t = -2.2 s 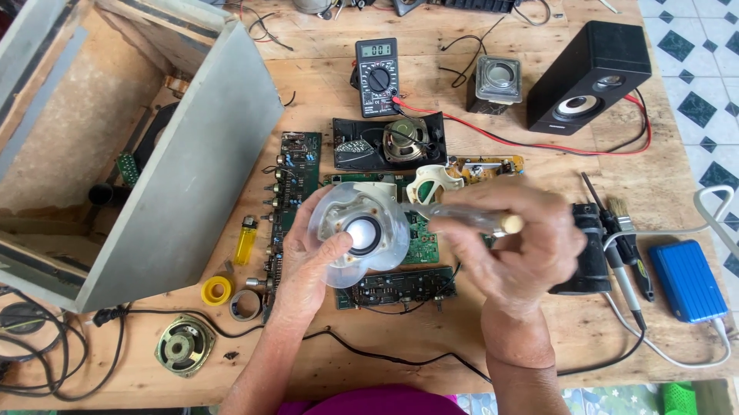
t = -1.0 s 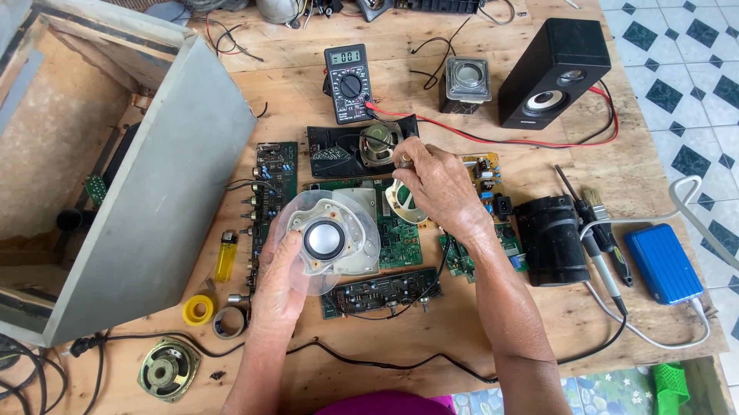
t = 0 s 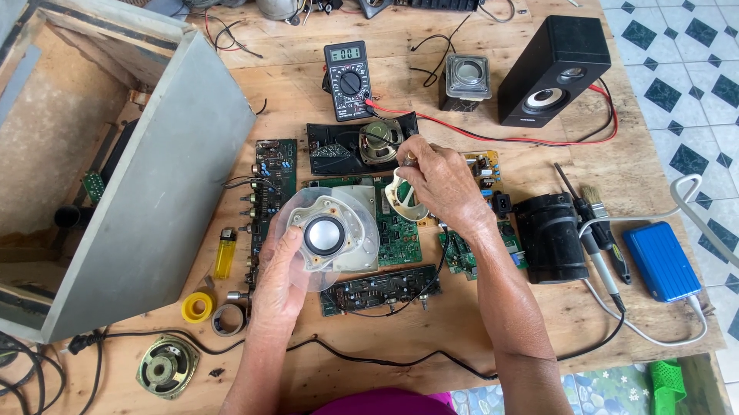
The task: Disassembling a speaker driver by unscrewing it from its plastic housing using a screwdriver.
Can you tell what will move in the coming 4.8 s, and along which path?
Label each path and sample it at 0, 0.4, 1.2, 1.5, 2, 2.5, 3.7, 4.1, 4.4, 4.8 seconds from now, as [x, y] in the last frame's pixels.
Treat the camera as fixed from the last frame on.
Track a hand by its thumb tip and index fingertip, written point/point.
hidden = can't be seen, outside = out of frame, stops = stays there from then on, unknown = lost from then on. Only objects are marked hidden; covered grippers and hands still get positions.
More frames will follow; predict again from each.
small speaker driver in translucent plastic housing: [324, 235] [325, 235] [322, 236] [321, 236] [323, 238] [326, 235] [334, 257] [344, 250] stops
clear-handled screwdriver with brass cap: [410, 173] [408, 173] [462, 195] [450, 197] [448, 193] [454, 191] [334, 237] [331, 225] [325, 216] [324, 207]
left hand: [299, 224]/[294, 195] [300, 226]/[295, 197] [298, 225]/[294, 196] [297, 224]/[293, 196] [299, 229]/[294, 200] [297, 227]/[296, 201] [317, 236]/[319, 205] stops
right hand: [399, 169]/[402, 162] [397, 172]/[399, 164] [403, 181]/[404, 184] [397, 193]/[401, 193] [392, 194]/[393, 194] [406, 180]/[408, 183] [332, 235]/[341, 236] [326, 230]/[335, 235] [322, 233]/[328, 228] [320, 238]/[321, 229]

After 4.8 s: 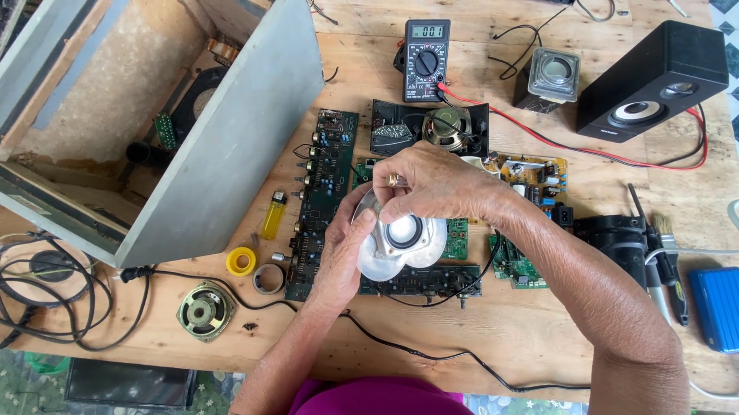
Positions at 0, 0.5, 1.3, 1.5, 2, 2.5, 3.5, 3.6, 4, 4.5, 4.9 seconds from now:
small speaker driver in translucent plastic housing: [401, 232] [399, 228] [396, 230] [398, 231] [399, 234] [399, 234] [397, 216] [403, 196] [410, 139] [418, 142] [421, 147]
clear-handled screwdriver with brass cap: [390, 189] [441, 167] [464, 238] [460, 239] [458, 240] [458, 241] [446, 225] [460, 217] [478, 164] [474, 175] [482, 168]
left hand: [374, 213]/[375, 183] [366, 213]/[376, 186] [370, 216]/[372, 185] [371, 219]/[374, 186] [373, 223]/[376, 186] [372, 223]/[378, 186] [371, 208]/[369, 169] [376, 190]/[377, 144] [382, 130]/[377, 88] [395, 135]/[387, 89] [401, 136]/[393, 95]
right hand: [381, 219]/[384, 211] [415, 173]/[410, 179] [459, 258]/[445, 239] [458, 261]/[446, 246] [454, 261]/[443, 246] [451, 262]/[439, 249] [439, 239]/[444, 227] [438, 223]/[436, 196] [485, 177]/[506, 153] [465, 201]/[506, 178] [479, 178]/[520, 172]

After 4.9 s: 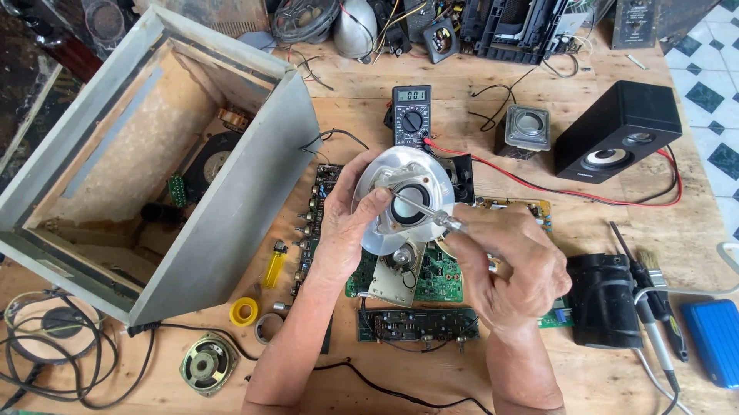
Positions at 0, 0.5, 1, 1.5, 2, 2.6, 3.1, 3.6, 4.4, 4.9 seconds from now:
small speaker driver in translucent plastic housing: [405, 201] [400, 198] [403, 200] [416, 208] [420, 213] [416, 208] [390, 200] stops
clear-handled screwdriver with brass cap: [450, 224] [452, 221] [441, 232] [470, 240] [476, 237] [640, 297] [481, 233] [470, 222] [466, 220] [479, 221]
left hand: [386, 192]/[379, 156] [375, 188]/[375, 153] [375, 188]/[378, 153] [391, 195]/[391, 159] [392, 196]/[396, 160] [398, 205]/[390, 157] [361, 191]/[364, 158] [354, 185]/[355, 152] stops
right hand: [450, 232]/[481, 226] [455, 259]/[480, 217] [461, 264]/[455, 257] [456, 254]/[490, 235] [465, 252]/[488, 239] [665, 298]/[718, 318] [466, 243]/[461, 232] [455, 226]/[453, 215] [453, 224]/[451, 215] [474, 218]/[471, 210]

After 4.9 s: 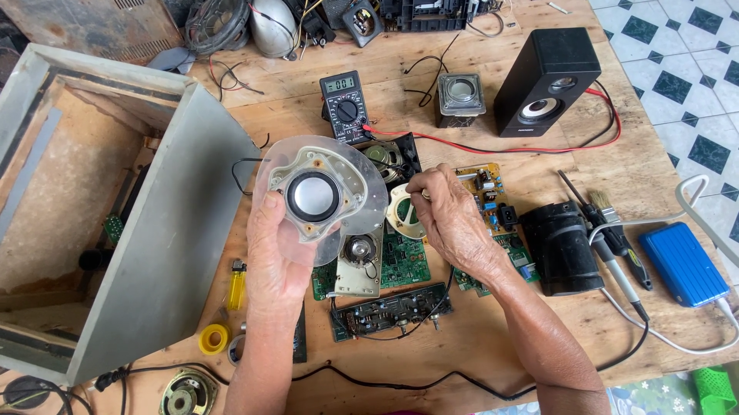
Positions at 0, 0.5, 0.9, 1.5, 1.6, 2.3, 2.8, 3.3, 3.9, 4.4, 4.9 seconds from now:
small speaker driver in translucent plastic housing: [316, 197] [316, 197] [318, 198] [333, 198] [333, 198] [336, 195] [340, 221] [335, 229] [352, 192] [367, 207] [372, 206]
clear-handled screwdriver with brass cap: [419, 199] [450, 210] [450, 209] [434, 207] [409, 218] [432, 195] [413, 160] [416, 147] [488, 213] [434, 225] [476, 269]
left hand: [274, 191]/[275, 153] [274, 191]/[274, 154] [275, 192]/[274, 152] [288, 185]/[297, 152] [292, 199]/[298, 159] [300, 196]/[293, 164] [306, 194]/[313, 166] [303, 192]/[314, 164] [326, 204]/[321, 166] [361, 235]/[338, 168] [361, 237]/[347, 162]
right hand: [414, 197]/[409, 190] [401, 224]/[396, 223] [399, 225]/[403, 219] [393, 213]/[389, 204] [363, 233]/[367, 211] [342, 205]/[339, 225] [328, 222]/[332, 222] [333, 221]/[338, 220] [485, 231]/[465, 234] [452, 250]/[439, 239] [475, 302]/[466, 258]

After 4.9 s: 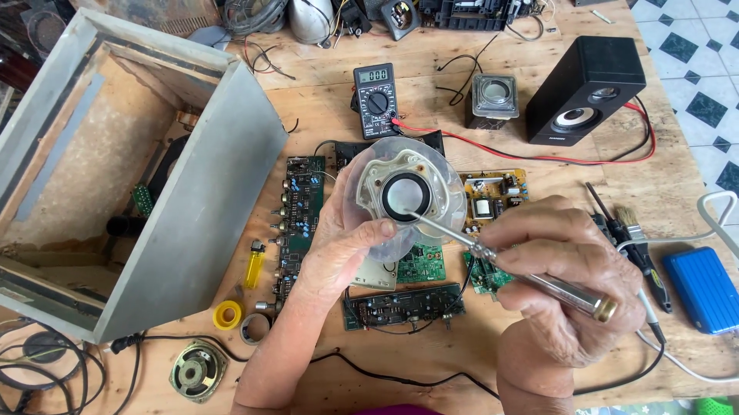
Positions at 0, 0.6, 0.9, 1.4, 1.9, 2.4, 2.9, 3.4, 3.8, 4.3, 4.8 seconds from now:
small speaker driver in translucent plastic housing: [404, 197] [414, 201] [411, 199] [407, 196] [404, 194] [398, 192] [386, 185] [384, 185] [369, 179] [363, 177] [347, 173]
clear-handled screwdriver with brass cap: [514, 267] [509, 261] [499, 259] [483, 250] [469, 239] [451, 238] [455, 223] [448, 226] [441, 233] [438, 231] [426, 230]
left hand: [391, 226]/[381, 152] [387, 217]/[385, 156] [386, 220]/[382, 155] [389, 217]/[376, 153] [388, 216]/[367, 154] [386, 211]/[360, 153] [377, 207]/[342, 147] [374, 207]/[340, 146] [361, 200]/[323, 143] [355, 199]/[316, 140] [345, 197]/[292, 138]
right hand: [511, 300]/[503, 256] [500, 283]/[501, 251] [490, 282]/[490, 253] [475, 273]/[475, 243] [450, 251]/[459, 227] [438, 246]/[450, 233] [445, 245]/[490, 200] [468, 243]/[460, 234] [434, 249]/[474, 226] [447, 252]/[455, 221] [420, 252]/[442, 217]

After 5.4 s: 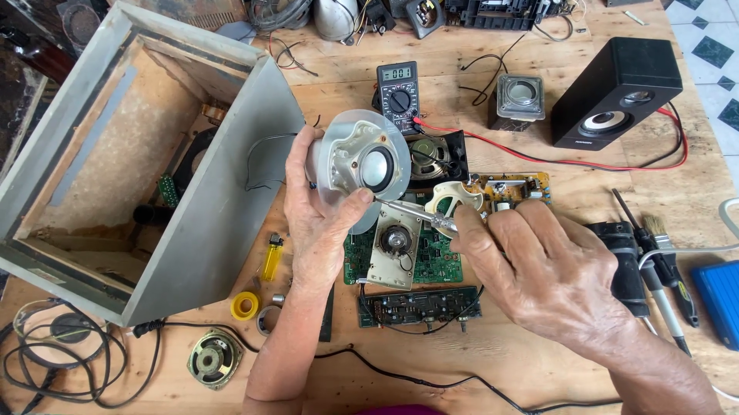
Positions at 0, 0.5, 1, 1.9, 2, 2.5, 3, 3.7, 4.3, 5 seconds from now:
small speaker driver in translucent plastic housing: [365, 168] [360, 168] [358, 169] [360, 171] [359, 170] [358, 169] [362, 171] [347, 168] [356, 176] [362, 183]
clear-handled screwdriver with brass cap: [445, 224] [439, 228] [439, 226] [443, 232] [443, 232] [430, 226] [433, 222] [490, 201] [447, 227] [460, 222]
left hand: [368, 194]/[312, 131] [363, 194]/[304, 131] [368, 193]/[307, 131] [365, 200]/[306, 134] [364, 199]/[304, 133] [361, 196]/[301, 132] [362, 199]/[305, 132] [345, 200]/[282, 136] [349, 209]/[288, 137] [348, 212]/[305, 138]
right hand: [452, 236]/[460, 206] [492, 217]/[463, 223] [434, 236]/[462, 225] [418, 247]/[450, 199] [449, 233]/[460, 225] [417, 241]/[452, 222] [449, 222]/[447, 215] [495, 211]/[498, 199] [454, 227]/[445, 220] [453, 230]/[455, 218]

